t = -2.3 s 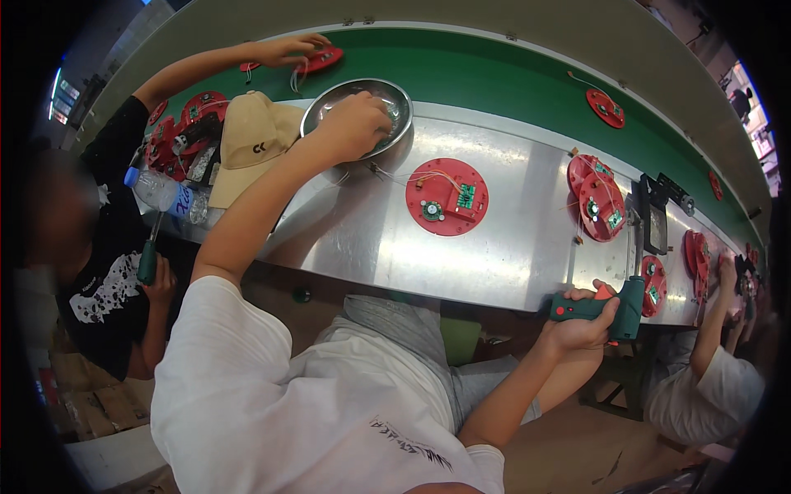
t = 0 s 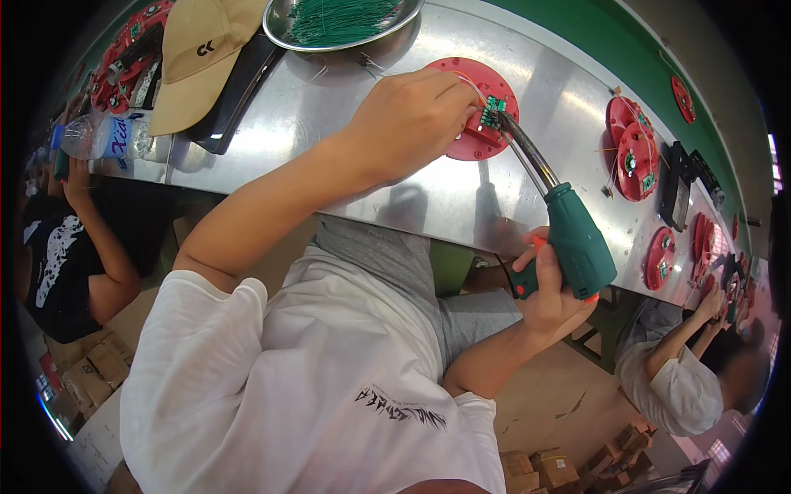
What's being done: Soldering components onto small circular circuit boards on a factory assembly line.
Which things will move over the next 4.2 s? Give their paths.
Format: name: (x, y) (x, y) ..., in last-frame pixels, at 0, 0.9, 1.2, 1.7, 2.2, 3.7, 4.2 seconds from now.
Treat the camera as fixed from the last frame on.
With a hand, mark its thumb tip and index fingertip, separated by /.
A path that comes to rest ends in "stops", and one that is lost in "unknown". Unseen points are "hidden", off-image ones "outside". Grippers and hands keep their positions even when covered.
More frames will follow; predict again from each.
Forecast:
green soldering gun: (573, 241) (605, 244) (581, 243) (575, 237) (593, 247) (577, 240) (578, 243)
right hand: (545, 244)/(554, 221) (582, 249)/(576, 224) (555, 247)/(564, 221) (544, 239)/(555, 219) (566, 250)/(575, 217) (546, 249)/(552, 218) (547, 247)/(557, 221)

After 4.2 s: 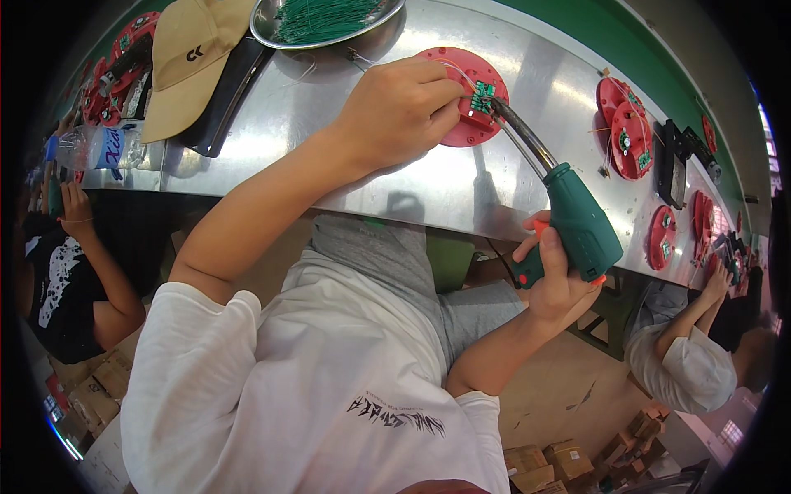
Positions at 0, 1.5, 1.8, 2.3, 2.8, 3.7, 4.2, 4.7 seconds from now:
green soldering gun: (578, 222) (611, 230) (617, 235) (617, 234) (631, 246) (632, 244) (635, 241) (613, 233)
red disc with circuit board: hidden hidden outside outside (452, 107) stops
left hand: (454, 101)/(460, 94) outside outside outside (456, 42)/(456, 29) (436, 81)/(429, 71) (351, 6)/(349, 0) outside
right hand: (546, 228)/(555, 202) (607, 225)/(597, 210) (610, 224)/(602, 209) (608, 220)/(600, 206) (623, 232)/(607, 210) (624, 237)/(606, 209) (630, 234)/(608, 208) (602, 223)/(597, 205)

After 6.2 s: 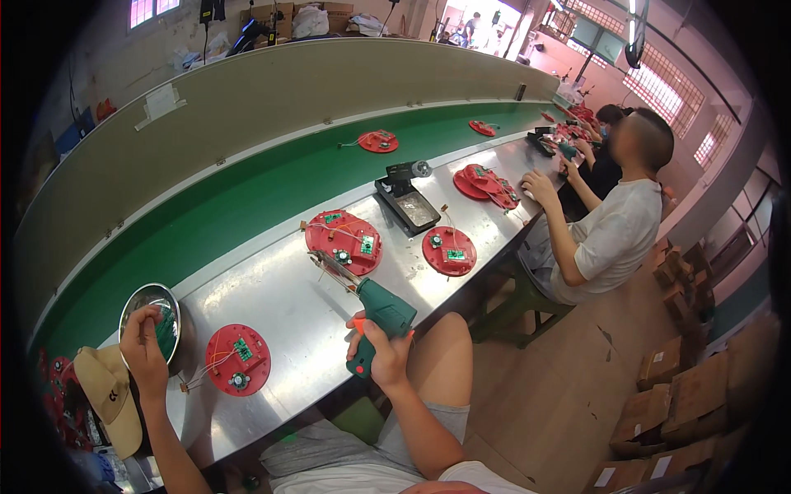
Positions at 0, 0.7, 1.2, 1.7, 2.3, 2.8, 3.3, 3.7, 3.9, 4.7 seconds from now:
green soldering gun: (383, 310) (383, 312) (386, 309) (421, 298) (360, 363) (355, 358) (353, 354) (377, 323) (400, 305) (389, 318)
left hand: (146, 316)/(152, 313) (155, 327)/(159, 322) (164, 325)/(169, 324) (196, 322)/(194, 308) (239, 371)/(236, 363) (247, 363)/(241, 361) (246, 363)/(242, 357) (250, 368)/(241, 367) (262, 364)/(254, 363) (272, 349)/(264, 345)
right hand: (369, 321)/(360, 313) (368, 324)/(360, 316) (369, 320)/(361, 312) (409, 312)/(394, 312) (345, 387)/(337, 356) (348, 386)/(335, 355) (348, 381)/(334, 354) (368, 347)/(359, 316) (383, 322)/(376, 315) (432, 336)/(404, 326)

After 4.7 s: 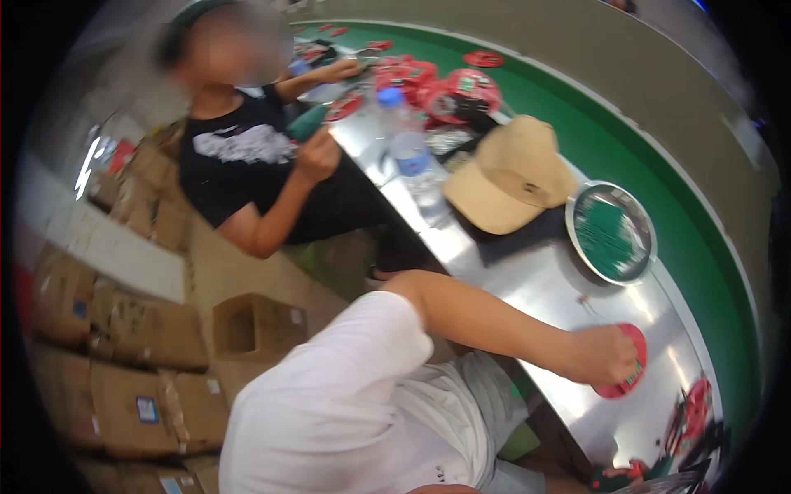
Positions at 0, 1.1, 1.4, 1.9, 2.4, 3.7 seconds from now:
green soldering gun: (633, 475) (644, 481) (638, 476) (615, 457) (620, 452) outside
left hand: (611, 370)/(616, 363) (629, 334)/(630, 332) (628, 308)/(636, 308) (611, 345)/(619, 343) (608, 347)/(618, 344) (585, 361)/(632, 353)
right hand: outside/(625, 490) (640, 476)/(641, 459) (630, 471)/(637, 453) (594, 450)/(608, 440) (601, 450)/(615, 434) outside

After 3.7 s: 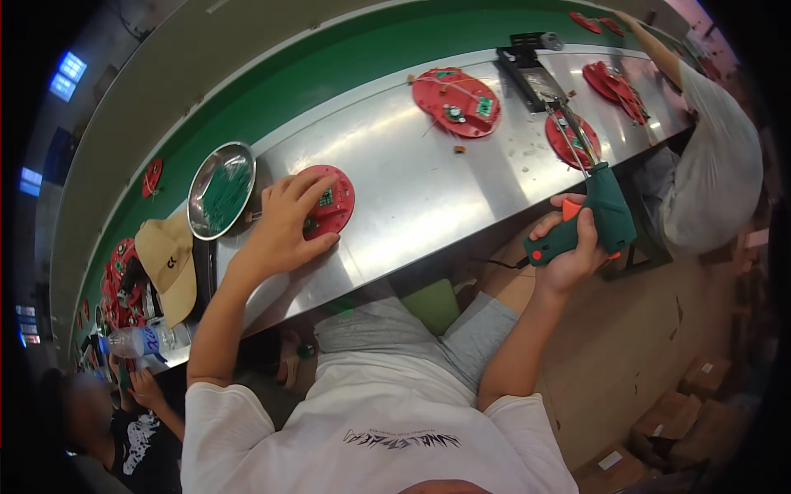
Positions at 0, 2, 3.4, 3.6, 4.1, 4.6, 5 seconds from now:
green soldering gun: (604, 211) (495, 173) hidden hidden (528, 177) (547, 185) (531, 181)
red disc with circuit board: (320, 203) (364, 3) stops
red disc with circuit board: (152, 177) (152, 177) (152, 177) (152, 177) (152, 177) (152, 177) (247, 99)
left hand: (330, 238)/(335, 183) (234, 184)/(229, 187) (207, 165)/(210, 164) (212, 162)/(216, 160) (224, 152)/(225, 149) (216, 95)/(208, 102) (239, 97)/(229, 100)
right hand: (589, 210)/(575, 193) (473, 185)/(466, 177) unknown

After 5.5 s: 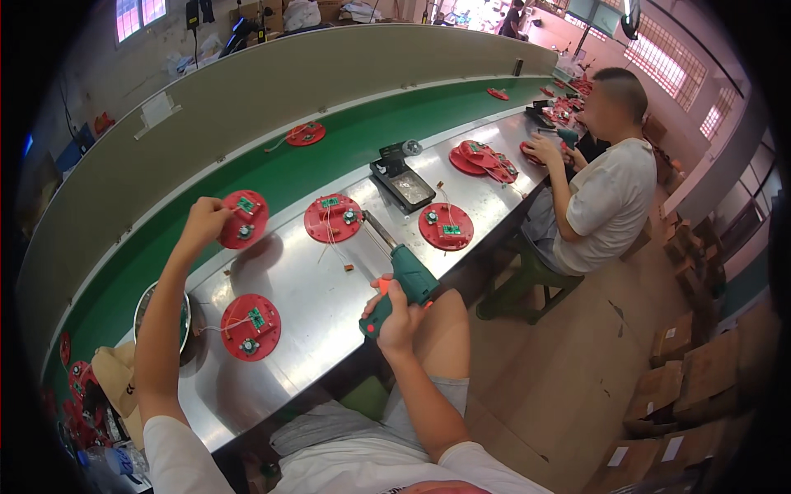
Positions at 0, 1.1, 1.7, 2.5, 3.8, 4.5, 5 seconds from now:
green soldering gun: (412, 275) (425, 266) (441, 266) (401, 275) hidden (400, 278) (393, 281)
red disc with circuit board: (242, 219) (282, 253) stops
left hand: (227, 213)/(226, 217) (127, 279)/(126, 268) (174, 299)/(176, 290) (206, 323)/(207, 320) (249, 343)/(248, 337) (246, 342)/(245, 336) (234, 337)/(233, 333)
right hand: (395, 282)/(387, 277) (414, 270)/(395, 271) (420, 270)/(401, 270) (385, 286)/(378, 281) unknown

